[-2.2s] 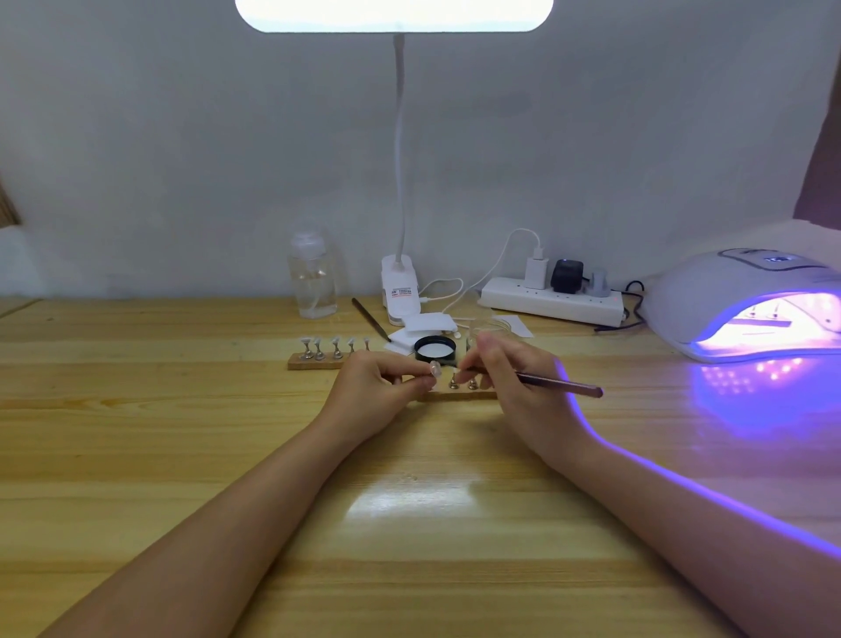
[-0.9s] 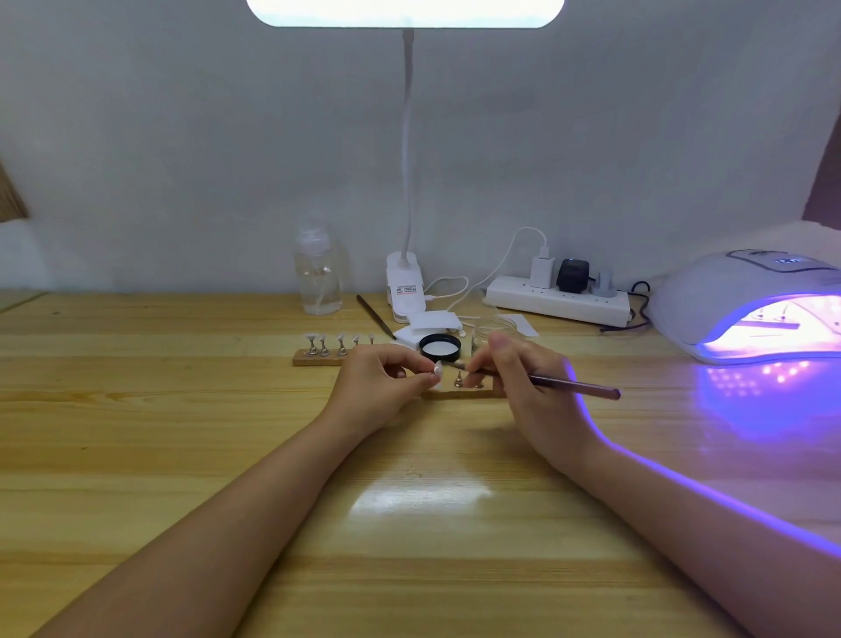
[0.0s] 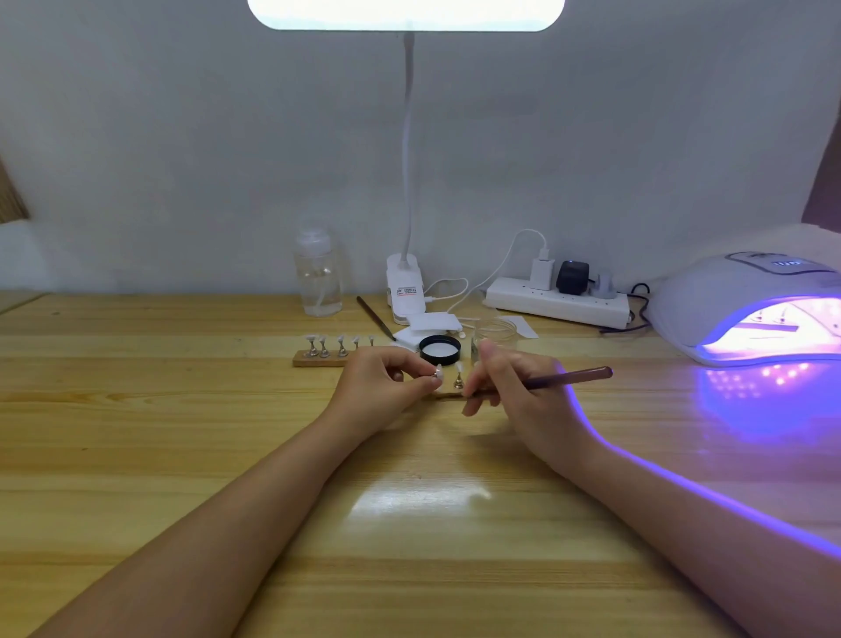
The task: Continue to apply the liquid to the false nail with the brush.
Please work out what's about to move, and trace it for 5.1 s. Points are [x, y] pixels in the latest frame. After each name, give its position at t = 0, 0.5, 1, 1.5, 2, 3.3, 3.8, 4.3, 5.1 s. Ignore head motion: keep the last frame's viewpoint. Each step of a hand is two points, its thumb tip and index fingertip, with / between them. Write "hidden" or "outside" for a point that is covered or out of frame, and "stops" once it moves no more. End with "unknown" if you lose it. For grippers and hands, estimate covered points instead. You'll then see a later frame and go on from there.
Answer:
right hand: [478, 336]/[459, 386] [469, 340]/[460, 370] [471, 345]/[465, 386] [482, 331]/[460, 367] [483, 337]/[462, 384] [496, 330]/[463, 372] [489, 333]/[459, 367] [483, 337]/[464, 379] [475, 334]/[459, 384]

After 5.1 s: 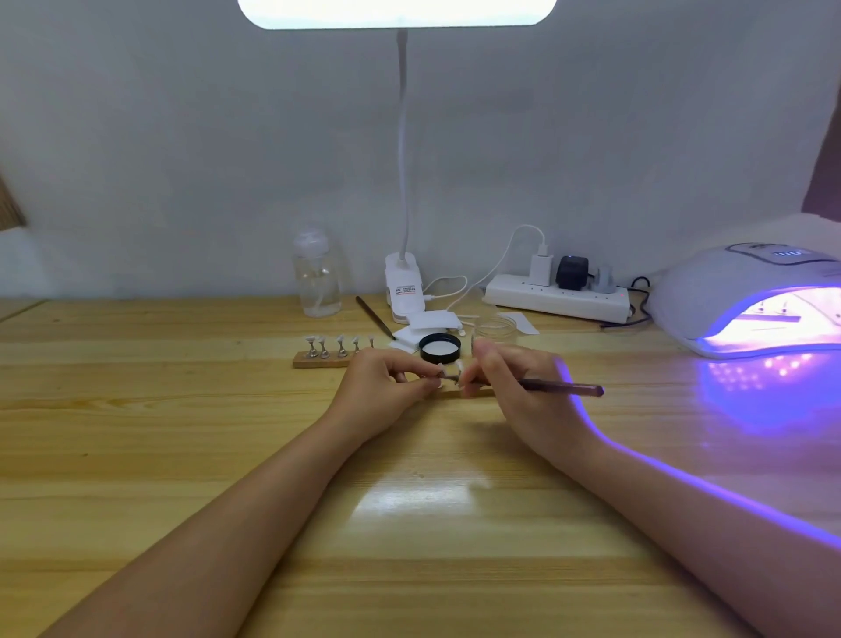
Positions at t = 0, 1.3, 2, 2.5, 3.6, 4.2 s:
right hand: [474, 332]/[460, 382] [483, 329]/[457, 367] [487, 331]/[464, 378] [480, 336]/[456, 371] [472, 337]/[457, 381] [463, 351]/[453, 372]

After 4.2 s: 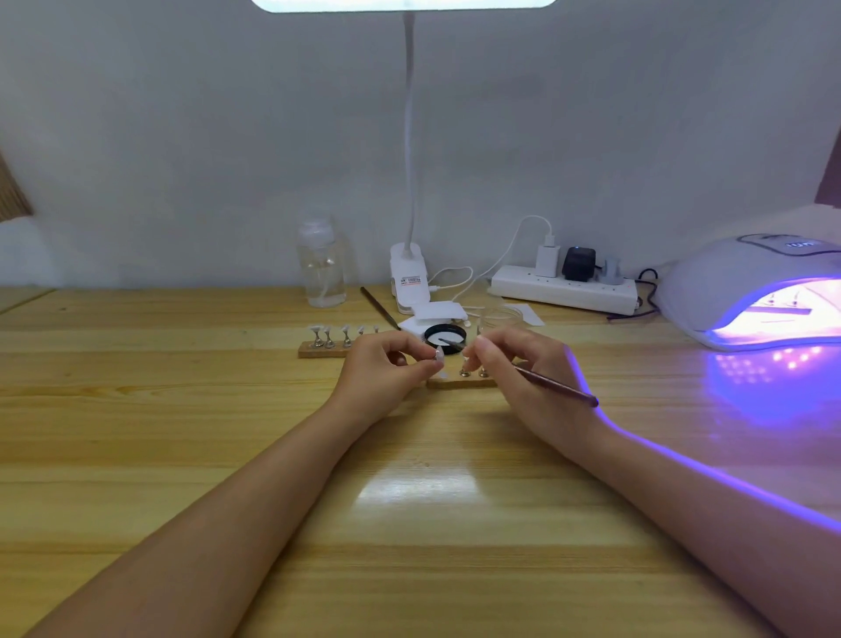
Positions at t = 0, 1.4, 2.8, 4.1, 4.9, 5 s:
nail brush with reddish-brown handle: [518, 371] [517, 354] [508, 360] [564, 264] [559, 338] [565, 353]
false nail on small metal stand: [439, 355] [443, 357] [464, 344] [442, 336] stops
left hand: [444, 360]/[442, 358] [451, 367]/[447, 362] [461, 357]/[468, 347] [443, 346]/[451, 336] stops
right hand: [469, 341]/[460, 361] [470, 327]/[471, 345] [460, 354]/[468, 337] [530, 247]/[548, 278] [512, 300]/[497, 319] [519, 301]/[497, 336]

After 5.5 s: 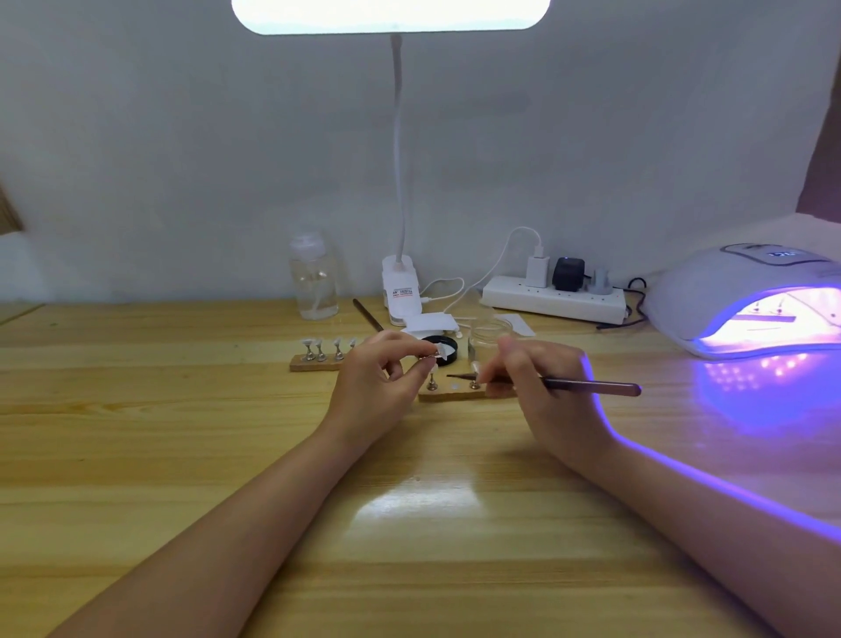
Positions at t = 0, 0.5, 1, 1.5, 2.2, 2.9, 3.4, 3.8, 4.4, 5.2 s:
nail brush with reddish-brown handle: [544, 383] [532, 372] [544, 375] [532, 369] [525, 373] [525, 379] [526, 379] [528, 384] [524, 385] [534, 379]
left hand: [435, 361]/[444, 346] [436, 363]/[445, 345] [433, 359]/[444, 342] [435, 357]/[444, 338] [435, 358]/[442, 337] [430, 358]/[439, 350] [432, 353]/[426, 353] stops
right hand: [507, 332]/[477, 374] [496, 323]/[468, 356] [503, 321]/[478, 372] [501, 321]/[469, 352] [494, 327]/[464, 357] [494, 328]/[465, 357] [501, 327]/[468, 355] [499, 333]/[463, 365] [488, 338]/[456, 373] [495, 328]/[463, 361]

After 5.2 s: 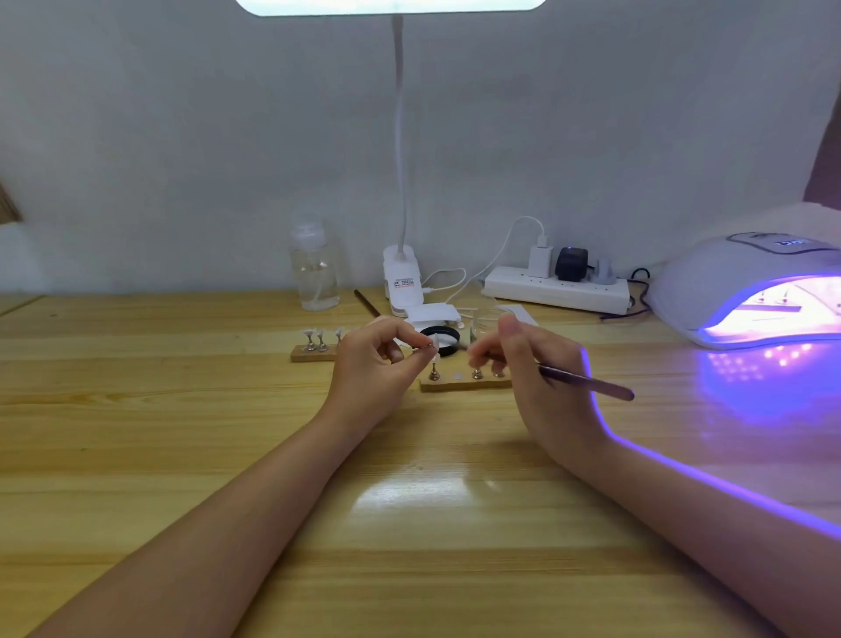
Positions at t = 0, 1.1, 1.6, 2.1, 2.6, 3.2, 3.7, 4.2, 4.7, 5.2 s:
nail brush with reddish-brown handle: [539, 368] [519, 377] [520, 385] [531, 382] [527, 387] [518, 380] [527, 385] [510, 381] [526, 385] [524, 383]
left hand: [436, 349]/[433, 346] [438, 348]/[430, 346] [437, 348]/[428, 345] [439, 347]/[434, 345] [435, 344]/[438, 321] [437, 349]/[438, 322] [437, 346]/[438, 327] [437, 348]/[441, 332] stops
right hand: [499, 317]/[466, 350] [484, 333]/[449, 350] [478, 336]/[446, 369] [493, 330]/[455, 365] [487, 336]/[455, 381] [482, 333]/[451, 360] [487, 335]/[455, 370] [462, 343]/[448, 357] [482, 335]/[459, 377] [485, 331]/[455, 362]

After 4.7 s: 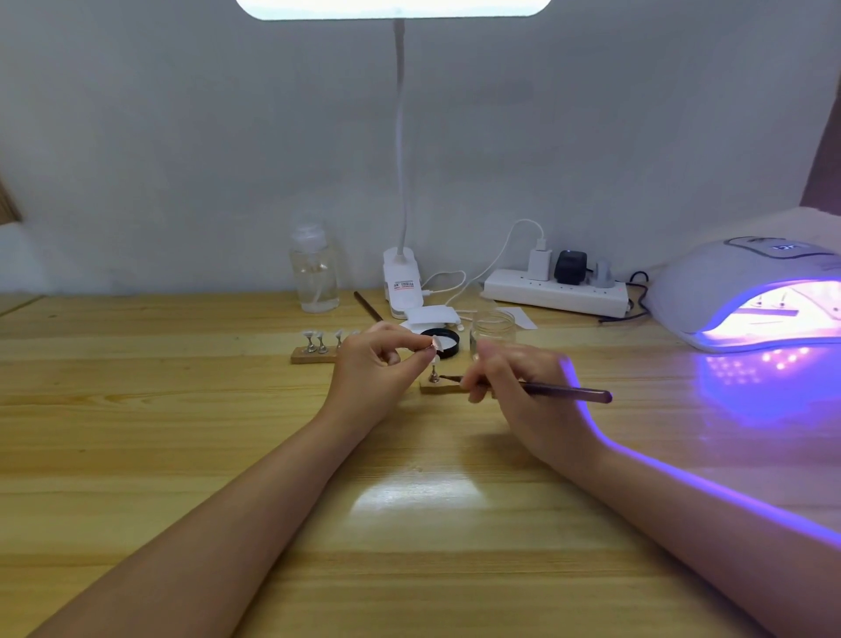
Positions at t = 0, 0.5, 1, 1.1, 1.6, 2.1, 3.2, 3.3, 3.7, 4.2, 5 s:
nail brush with reddish-brown handle: [524, 387] [523, 385] [518, 382] [525, 382] [527, 386] [519, 383] [519, 370] [503, 368] [498, 379] [503, 374] [494, 385]
false nail on small metal stand: [435, 345] [436, 346] [436, 344] [436, 343] [436, 345] [437, 345] [435, 342] [441, 344] [453, 356] [463, 349] [459, 368]
left hand: [435, 350]/[440, 338] [436, 351]/[439, 337] [436, 350]/[439, 335] [436, 349]/[441, 336] [436, 352]/[440, 332] [437, 350]/[440, 331] [440, 346]/[441, 333] [445, 353]/[448, 334] [455, 369]/[463, 345] [464, 383]/[437, 340] [460, 383]/[453, 345]
right hand: [482, 337]/[458, 379] [484, 334]/[454, 364] [480, 332]/[453, 367] [484, 332]/[460, 375] [488, 333]/[458, 369] [486, 332]/[451, 357] [463, 343]/[461, 330] [447, 360]/[462, 323] [450, 363]/[456, 336] [460, 357]/[465, 331] [450, 377]/[454, 347]

